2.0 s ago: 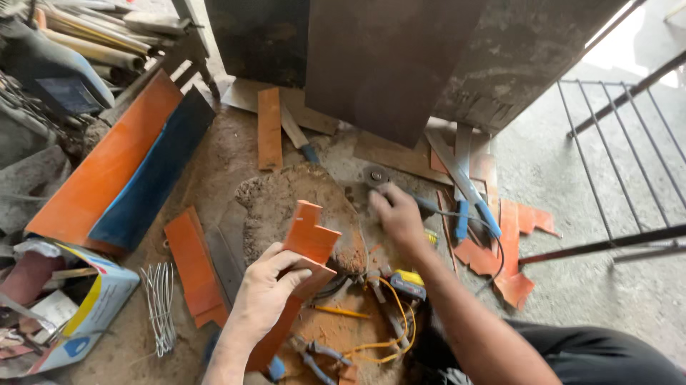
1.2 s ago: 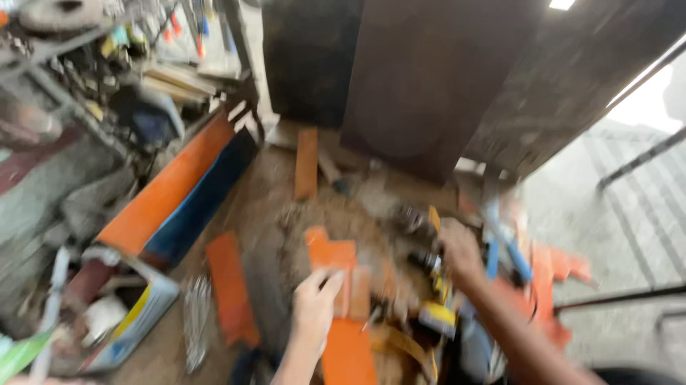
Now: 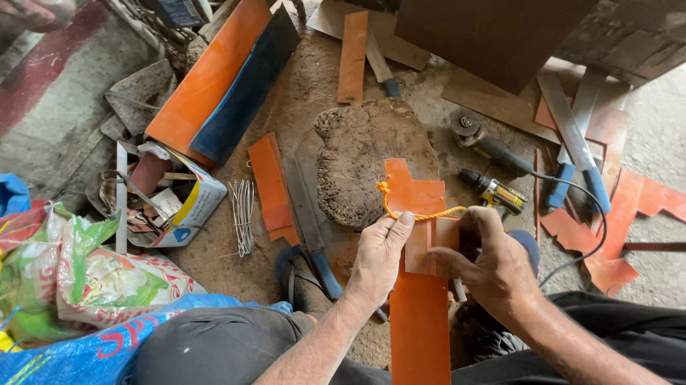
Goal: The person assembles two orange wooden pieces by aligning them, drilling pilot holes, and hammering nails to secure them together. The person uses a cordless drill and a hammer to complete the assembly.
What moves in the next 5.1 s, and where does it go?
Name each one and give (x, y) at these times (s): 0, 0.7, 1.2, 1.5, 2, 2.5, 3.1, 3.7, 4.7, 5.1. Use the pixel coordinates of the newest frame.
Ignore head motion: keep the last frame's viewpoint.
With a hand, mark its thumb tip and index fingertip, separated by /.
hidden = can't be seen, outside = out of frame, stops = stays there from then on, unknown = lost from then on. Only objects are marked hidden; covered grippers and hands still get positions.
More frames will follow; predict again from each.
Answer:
long notched orange panel: (418, 283) (410, 280) (405, 286) (401, 286) (398, 280) (391, 273) (410, 286) (410, 291) (412, 290) (411, 296)
small orange square piece: (432, 246) (463, 273) (460, 286) (455, 289) (457, 289) (460, 231) (423, 242) (427, 253) stops
knotted yellow rope: (434, 215) (428, 231) (428, 242) (423, 244) (428, 242) (411, 222) (367, 214) (373, 221) (384, 229) (393, 231)
left hand: (407, 216)/(422, 218) (406, 223)/(407, 231) (411, 237)/(395, 201) (400, 227)/(404, 214) (403, 232)/(411, 221) (381, 214)/(393, 209) (389, 224)/(408, 215) (393, 225)/(408, 217) (416, 246)/(419, 236) (424, 257)/(430, 250)
right hand: (437, 252)/(466, 221) (446, 241)/(438, 235) (447, 248)/(440, 248) (439, 252)/(428, 254) (444, 255)/(432, 248) (490, 222)/(486, 203) (435, 288)/(429, 272) (454, 248)/(459, 212) (450, 257)/(446, 251) (452, 252)/(455, 230)

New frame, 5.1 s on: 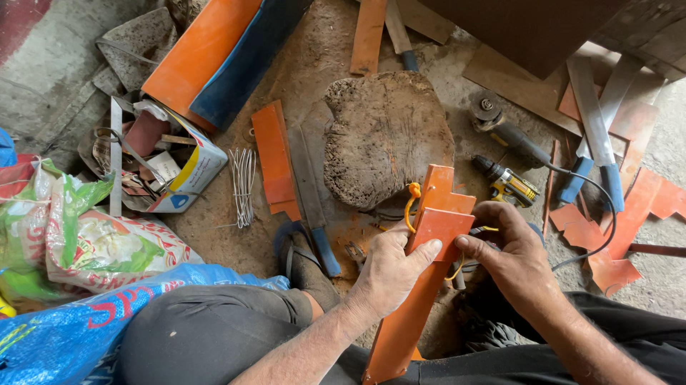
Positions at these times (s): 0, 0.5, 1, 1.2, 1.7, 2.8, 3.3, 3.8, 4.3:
long notched orange panel: (418, 283) (418, 284) (418, 283) (420, 277) (430, 289) (417, 354) (402, 373) (406, 273) (417, 274)
small orange square piece: (442, 235) (432, 242) (429, 245) (426, 235) (437, 246) (467, 283) (437, 257) (406, 230) (410, 234)
knotted yellow rope: (408, 217) (390, 218) (388, 218) (458, 248) (489, 259) (439, 273) (397, 253) (453, 238) (467, 259)
left hand: (435, 245)/(442, 237) (432, 248)/(437, 231) (432, 247)/(437, 238) (427, 237)/(434, 226) (443, 247)/(448, 237) (476, 292)/(454, 296) (468, 289)/(467, 294) (403, 235)/(421, 218) (406, 238)/(422, 218)
right hand: (465, 241)/(470, 218) (455, 248)/(454, 232) (452, 251)/(449, 237) (459, 261)/(453, 256) (494, 249)/(498, 236) (450, 271)/(429, 259) (410, 268)/(398, 261) (469, 232)/(453, 231) (452, 269)/(444, 252)

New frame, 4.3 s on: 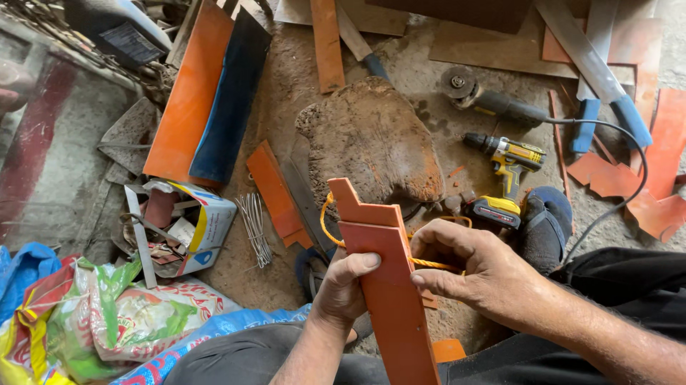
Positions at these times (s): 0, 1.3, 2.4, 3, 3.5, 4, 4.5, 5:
long notched orange panel: (391, 289) (413, 288) (390, 282) (407, 243) (409, 263) (397, 268) (366, 263) (386, 217)
small orange square piece: (376, 250) (410, 247) (381, 236) (392, 226) (402, 217) (392, 226) (347, 216) (386, 229)
knotted yellow rope: (431, 264) (457, 251) (426, 229) (351, 232) (348, 223) (438, 213) (432, 185) (409, 187)
left hand: (370, 257)/(388, 230) (409, 261)/(423, 249) (390, 248)/(399, 241) (422, 234)/(414, 233) (407, 229)/(415, 221) (393, 235)/(403, 221) (349, 226)/(358, 214) (389, 234)/(386, 233)
right hand: (415, 279)/(408, 262) (446, 265)/(436, 246) (462, 235)/(457, 201) (382, 254)/(367, 241) (418, 184)/(424, 169) (437, 222)/(442, 228) (514, 181)/(508, 159) (385, 261)/(380, 232)

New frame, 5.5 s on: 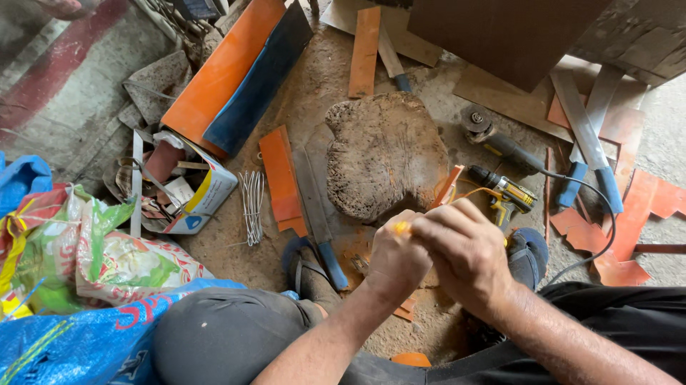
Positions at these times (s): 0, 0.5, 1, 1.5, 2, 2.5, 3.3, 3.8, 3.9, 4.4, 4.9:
long notched orange panel: (442, 195) (417, 269) (422, 266) (399, 262) (396, 259) (395, 258) (418, 268) (421, 267) (423, 270) (426, 273) (435, 280)
small orange square piece: (424, 221) (430, 222) (422, 226) (391, 221) (387, 219) (384, 216) (416, 232) (420, 229) (422, 233) (425, 234) (436, 243)
knotted yellow rope: (472, 192) (390, 205) (493, 221) (544, 218) (578, 210) (550, 225) (529, 237) (538, 228) (547, 227) (550, 219) (540, 220)
left hand: (429, 238)/(425, 236) (434, 230)/(440, 225) (422, 234)/(437, 229) (390, 228)/(405, 217) (386, 225)/(401, 213) (384, 222)/(398, 211) (417, 240)/(429, 236) (422, 241)/(434, 240) (425, 241)/(434, 241) (427, 242)/(437, 239) (437, 249)/(449, 243)
right hand: (418, 243)/(407, 224) (474, 194)/(483, 180) (468, 249)/(460, 241) (495, 265)/(490, 253) (555, 256)/(547, 240) (540, 271)/(521, 232) (496, 274)/(494, 260) (503, 270)/(496, 250) (500, 267)/(499, 251) (498, 264)/(502, 251) (487, 270)/(483, 251)

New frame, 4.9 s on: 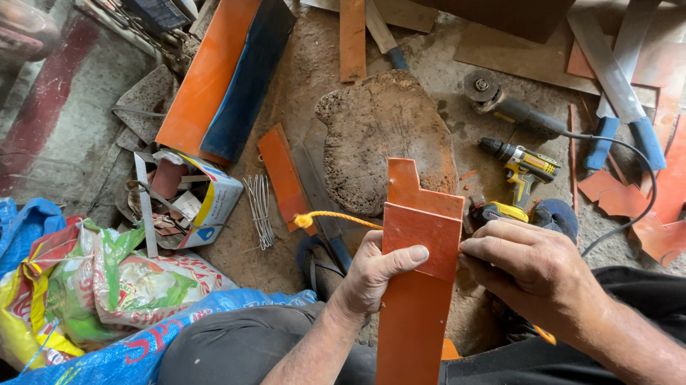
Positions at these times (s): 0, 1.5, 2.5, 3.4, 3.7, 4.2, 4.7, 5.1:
long notched orange panel: (418, 282) (305, 214) (283, 204) (273, 190) (249, 184) (207, 186) (241, 189) (304, 204)
small orange square piece: (421, 242) (450, 240) (452, 282) (460, 279) (460, 279) (460, 279) (448, 287) (457, 296)
knotted yellow rope: (463, 246) (400, 242) (424, 241) stops
left hand: (417, 251)/(432, 242) (305, 185)/(301, 177) (264, 182)/(271, 174) (253, 181)/(261, 177) (234, 182)/(242, 177) (186, 203)/(185, 190) (237, 197)/(239, 187) (267, 181)/(280, 173)
right hand: (471, 268)/(464, 250) (454, 240)/(455, 229) (446, 279)/(441, 272) (459, 320)/(457, 322) (451, 297)/(448, 296) (501, 337)/(494, 337) (463, 290)/(443, 269) (461, 290)/(436, 277)

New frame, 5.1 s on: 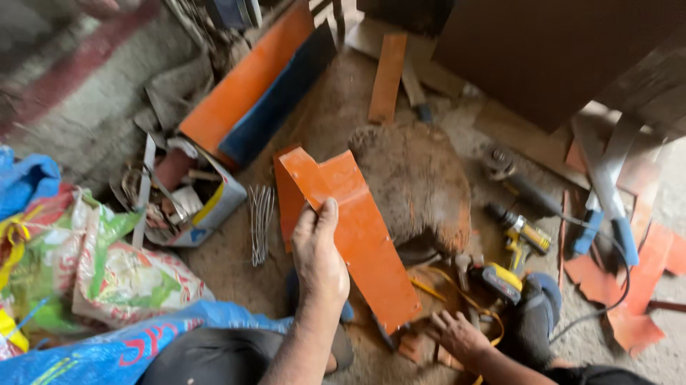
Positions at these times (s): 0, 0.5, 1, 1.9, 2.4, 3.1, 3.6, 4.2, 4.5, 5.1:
long notched orange panel: (359, 235) (371, 248) (443, 327) (458, 334) (473, 348) (480, 346) (480, 344) (485, 343) stops
small orange square piece: (450, 355) (462, 336) (490, 290) (476, 303) (507, 329) (513, 316) (516, 312) (524, 313) stops
left hand: (327, 202)/(338, 195) (343, 206)/(353, 202) (435, 269)/(449, 270) (439, 270)/(458, 278) (489, 309)/(486, 293) (489, 311)/(494, 287) (495, 301)/(494, 286) (502, 302)/(494, 287) (501, 300)/(494, 286) (506, 304)/(495, 293)
right hand: (450, 348)/(426, 329) (456, 334)/(445, 332) (514, 299)/(506, 284) (501, 321)/(508, 291) (519, 304)/(550, 284) (532, 315)/(533, 296) (529, 311)/(520, 291) (537, 317)/(522, 295) (526, 322)/(520, 295) (526, 323)/(518, 297)

